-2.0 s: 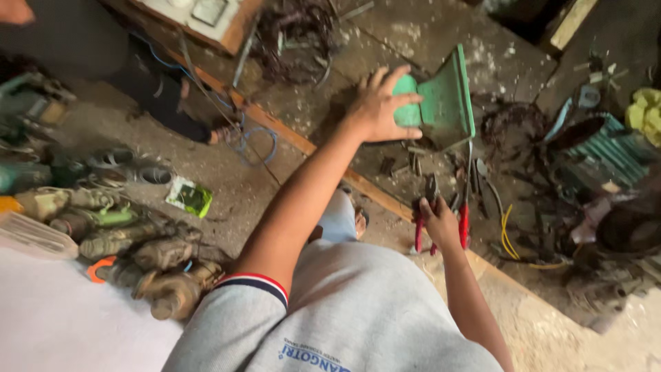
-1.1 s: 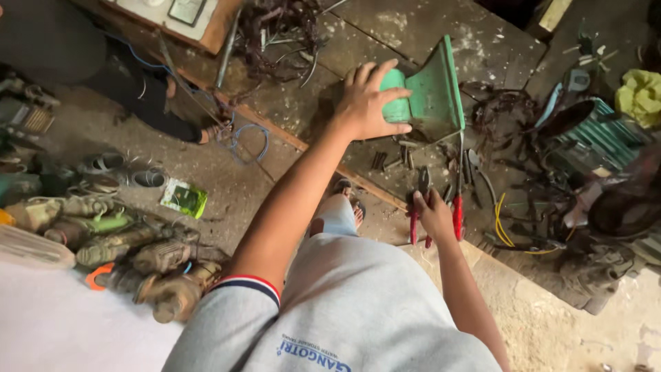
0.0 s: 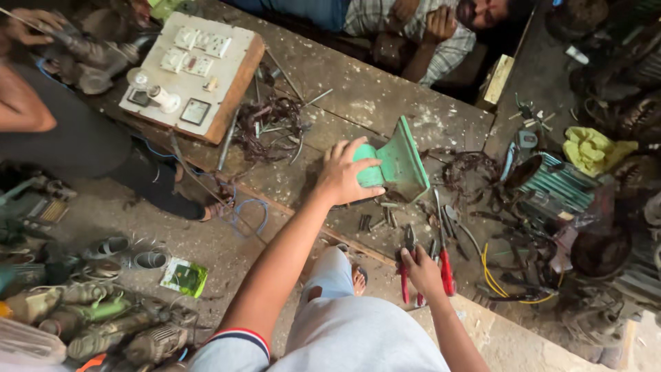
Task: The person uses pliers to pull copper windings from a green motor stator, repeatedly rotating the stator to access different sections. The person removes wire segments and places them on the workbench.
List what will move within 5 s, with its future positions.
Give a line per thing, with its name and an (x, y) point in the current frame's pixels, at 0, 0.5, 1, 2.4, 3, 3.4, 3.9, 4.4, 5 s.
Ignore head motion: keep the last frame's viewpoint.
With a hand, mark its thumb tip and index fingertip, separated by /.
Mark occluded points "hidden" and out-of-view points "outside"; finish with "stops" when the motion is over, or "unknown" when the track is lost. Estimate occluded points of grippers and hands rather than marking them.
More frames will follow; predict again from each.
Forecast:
red-handled pliers: (410, 261) (409, 259) (412, 255) (412, 256) (417, 256) (418, 255) (419, 251) (420, 254) (426, 262)
left hand: (380, 192)/(378, 163) (381, 192)/(378, 162) (384, 187)/(380, 160) (382, 187)/(380, 159) (385, 188)/(383, 159) (388, 187)/(385, 158) (390, 184)/(387, 154) (389, 185)/(385, 156) (435, 205)/(456, 171)
right hand: (404, 251)/(408, 257) (404, 250)/(409, 255) (407, 245)/(410, 251) (408, 244)/(407, 248) (412, 243)/(411, 248) (415, 242)/(413, 245) (415, 239)/(414, 244) (415, 241)/(416, 247) (426, 247)/(423, 255)

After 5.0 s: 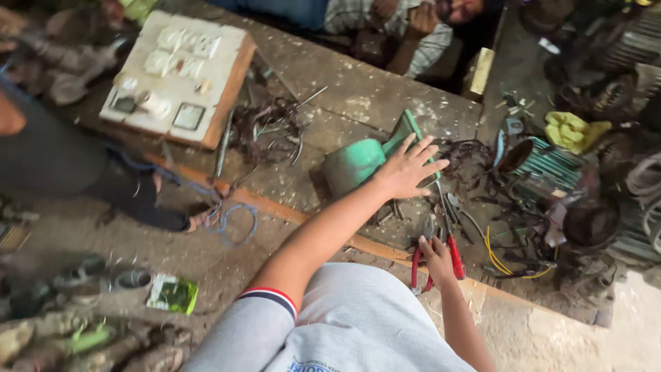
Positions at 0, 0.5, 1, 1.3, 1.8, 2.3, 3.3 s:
green motor stator: (374, 162) (382, 150) (382, 154) (384, 162) (365, 147) (326, 161) (327, 147)
red-handled pliers: (423, 250) (421, 269) (415, 267) (417, 263) (416, 260) (421, 261) (392, 232)
left hand: (429, 194)/(448, 160) (439, 162)/(437, 139) (441, 148)/(432, 128) (423, 205)/(406, 181) (365, 190)/(356, 163) (392, 176)/(376, 130) (319, 112)/(304, 95)
right hand: (422, 236)/(420, 244) (422, 256)/(420, 262) (417, 253)/(415, 264) (418, 251)/(416, 260) (411, 254)/(414, 250) (417, 267)/(421, 249) (388, 241)/(387, 239)

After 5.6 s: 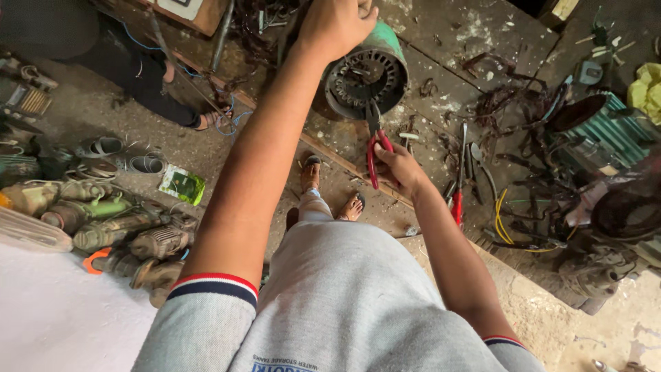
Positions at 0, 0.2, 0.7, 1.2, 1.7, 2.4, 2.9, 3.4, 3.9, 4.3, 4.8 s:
red-handled pliers: (377, 139) (379, 142) (376, 140) (367, 142) (373, 160) (376, 139) (374, 141) (362, 154) (360, 140) (358, 128) (357, 125)
left hand: (378, 9)/(357, 12) (379, 12)/(360, 15) (381, 6)/(358, 15) (374, 10)/(351, 19) (363, 4)/(343, 15) (358, 10)/(335, 22) (364, 13)/(344, 24) (360, 12)/(344, 22) (362, 20)/(344, 34) (363, 25)/(347, 38) (356, 23)/(345, 31)
right hand: (375, 145)/(370, 146) (377, 147)/(372, 149) (372, 153)/(376, 150) (367, 150)/(360, 146) (371, 174)/(373, 167) (376, 143)/(369, 141) (375, 144)/(370, 142) (356, 159)/(363, 156) (359, 151)/(355, 141) (353, 131)/(353, 134) (348, 132)/(355, 128)

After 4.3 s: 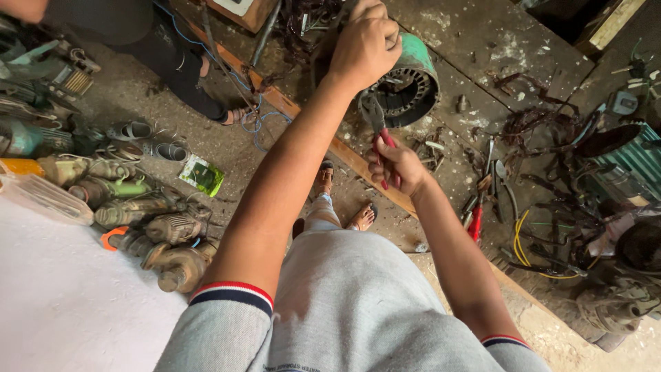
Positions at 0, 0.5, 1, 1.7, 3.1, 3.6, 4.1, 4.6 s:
red-handled pliers: (382, 136) (380, 133) (364, 150) (378, 133) (371, 141) (374, 139) (373, 137) (386, 192)
left hand: (399, 36)/(382, 47) (392, 35)/(381, 41) (395, 27)/(381, 34) (402, 44)/(386, 48) (407, 48)/(391, 50) (407, 46)/(391, 50) (418, 48)/(404, 49) (413, 35)/(396, 34)
right hand: (377, 139)/(376, 141) (371, 139)/(379, 136) (360, 161)/(366, 159) (379, 138)/(371, 137) (369, 146)/(365, 143) (372, 144)/(367, 142) (361, 137)/(362, 148) (376, 206)/(377, 201)

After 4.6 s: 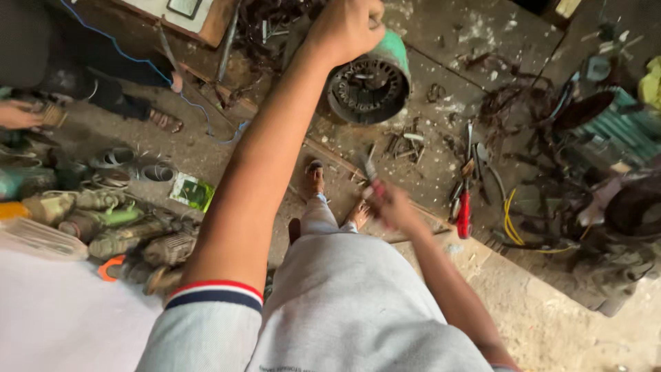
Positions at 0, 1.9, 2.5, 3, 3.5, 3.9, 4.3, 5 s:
green motor stator: (366, 74) (367, 76) (368, 84) (360, 91) (395, 99) (394, 100) (402, 91) (393, 77)
red-handled pliers: (376, 186) (368, 184) (415, 188) (429, 161) (437, 176) (436, 177) (440, 173) (421, 166)
left hand: (380, 26)/(363, 27) (379, 26)/(362, 29) (375, 72)/(347, 32) (350, 75)/(343, 53) (435, 52)/(422, 29) (433, 59)/(421, 33) (425, 79)/(417, 45) (401, 114)/(397, 44)
right hand: (368, 201)/(369, 195) (365, 199)/(371, 178) (409, 205)/(416, 189) (421, 177)/(442, 157) (425, 188)/(449, 170) (423, 189)/(449, 170) (428, 185)/(452, 166) (410, 180)/(440, 161)

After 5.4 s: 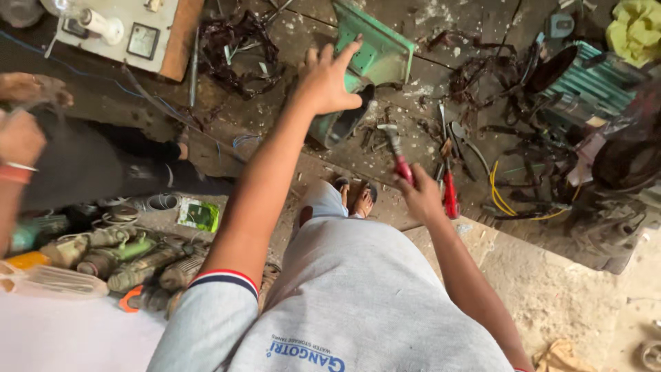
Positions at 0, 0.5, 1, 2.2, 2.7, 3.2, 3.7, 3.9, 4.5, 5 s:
green motor stator: (362, 72) (333, 63) (327, 54) (333, 54) (331, 53) (332, 55) (332, 56) (333, 57) stops
red-handled pliers: (401, 163) (368, 156) (358, 146) (365, 150) (371, 144) (371, 147) (373, 143) (366, 141) (355, 130) (353, 125)
left hand: (352, 103)/(357, 40) (312, 73)/(325, 14) (313, 49)/(311, 8) (336, 36)/(320, 16) (338, 35)/(321, 16) (335, 32)/(319, 18) (334, 36)/(318, 18) (337, 42)/(319, 25) (347, 38)/(326, 19) (350, 41)/(328, 21)
right hand: (396, 178)/(402, 172) (369, 170)/(372, 168) (358, 156)/(358, 154) (365, 158)/(365, 157) (370, 155)/(370, 153) (370, 158)/(370, 157) (373, 155)/(372, 148) (368, 150)/(364, 144) (358, 133)/(352, 135) (351, 120)/(344, 131)

